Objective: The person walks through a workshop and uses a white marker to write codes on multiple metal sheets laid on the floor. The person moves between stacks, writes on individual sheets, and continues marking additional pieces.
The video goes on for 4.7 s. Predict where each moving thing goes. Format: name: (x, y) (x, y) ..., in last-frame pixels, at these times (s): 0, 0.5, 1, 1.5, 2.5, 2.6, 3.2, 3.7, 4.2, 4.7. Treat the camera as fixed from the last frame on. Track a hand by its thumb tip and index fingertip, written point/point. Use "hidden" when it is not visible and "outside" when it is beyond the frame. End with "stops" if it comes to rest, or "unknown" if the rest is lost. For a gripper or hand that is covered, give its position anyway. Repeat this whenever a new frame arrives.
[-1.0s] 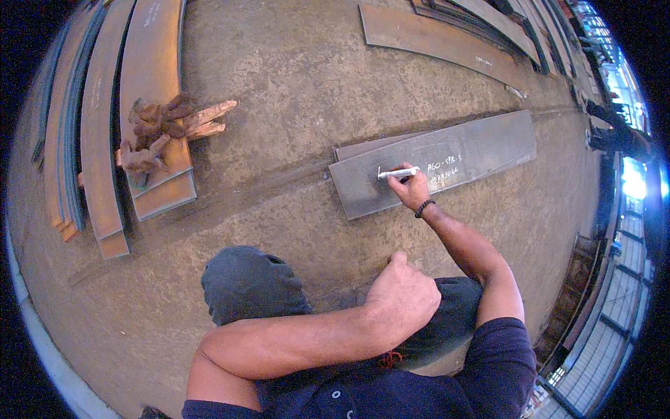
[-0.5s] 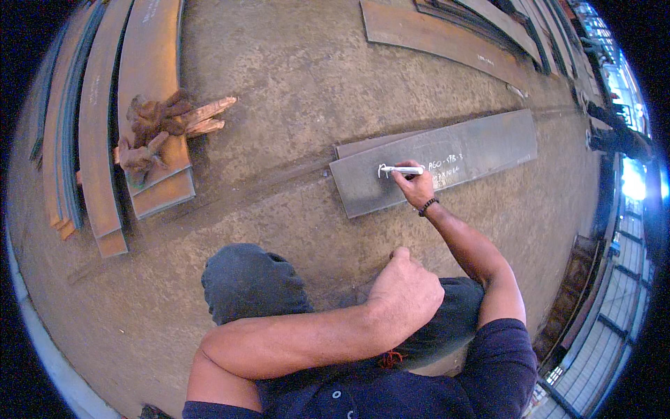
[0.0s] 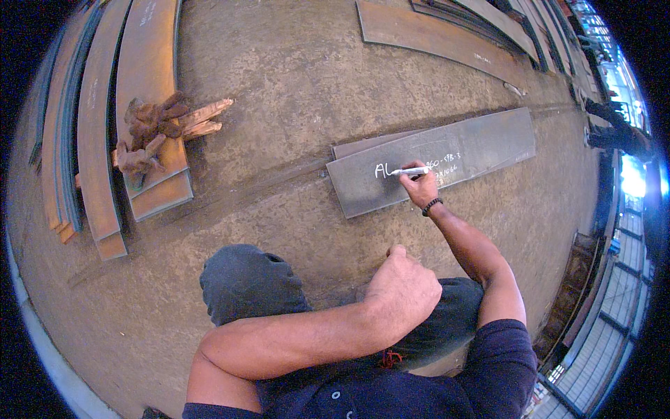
white paint marker: (411, 171) (415, 168) (417, 167) (416, 166) (198, 22) (208, 18) (525, 327) hidden hidden hidden
left hand: (415, 297)/(409, 295) (416, 294)/(409, 290) (415, 294)/(409, 291) (416, 292)/(409, 288) (364, 248)/(358, 233) (364, 247)/(358, 230) (347, 282)/(344, 269) unknown
right hand: (400, 173)/(403, 168) (406, 169)/(409, 165) (408, 168)/(410, 164) (408, 168)/(410, 164) (221, 31)/(221, 19) (227, 31)/(227, 18) (513, 343)/(516, 320) unknown

